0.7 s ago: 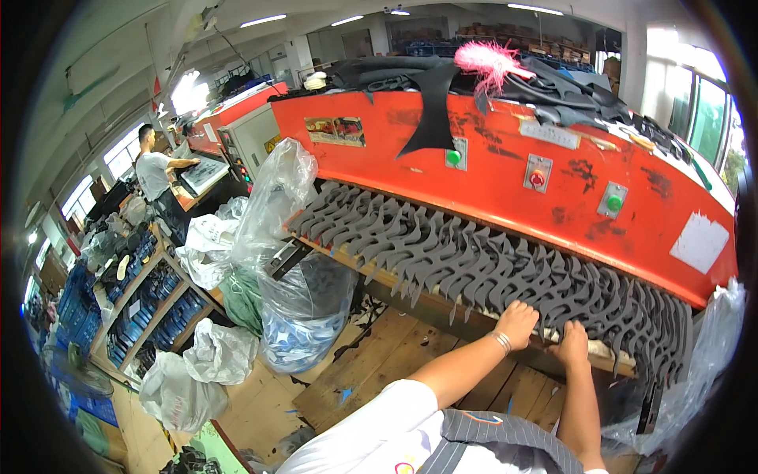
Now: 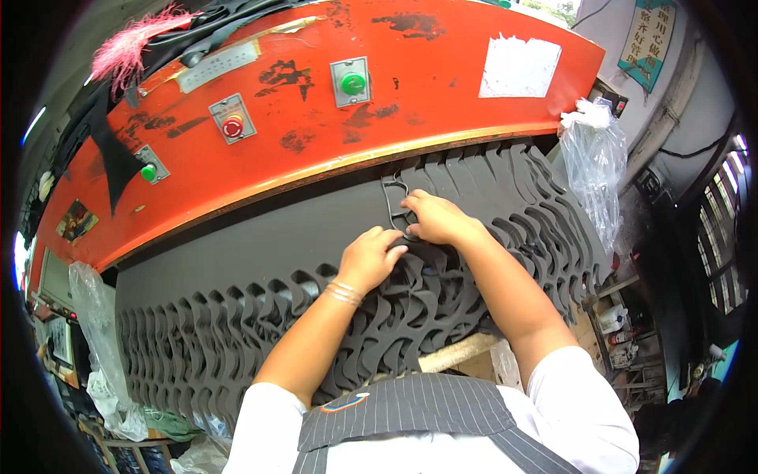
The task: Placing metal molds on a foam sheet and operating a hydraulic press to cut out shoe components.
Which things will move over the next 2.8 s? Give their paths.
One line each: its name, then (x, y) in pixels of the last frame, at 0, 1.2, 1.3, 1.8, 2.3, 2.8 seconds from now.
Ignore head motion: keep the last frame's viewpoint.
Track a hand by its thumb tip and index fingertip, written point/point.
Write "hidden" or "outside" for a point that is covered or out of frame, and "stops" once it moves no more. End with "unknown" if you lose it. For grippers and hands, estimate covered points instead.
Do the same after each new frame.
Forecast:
curved metal cutting mold: (398, 207) (379, 228) (380, 227) (378, 214) (359, 195) hidden
dark gray foam sheet with cutouts: (349, 270) (349, 270) (349, 270) (382, 270) (304, 252) (304, 252)
left hand: (399, 251)/(394, 241) (377, 252)/(354, 222) (377, 252)/(354, 222) (374, 243)/(356, 212) (141, 187)/(121, 188) (193, 258)/(191, 252)
right hand: (411, 233)/(405, 212) (396, 289)/(395, 230) (393, 290)/(397, 229) (389, 278)/(390, 243) (368, 158)/(384, 134) (363, 257)/(377, 251)

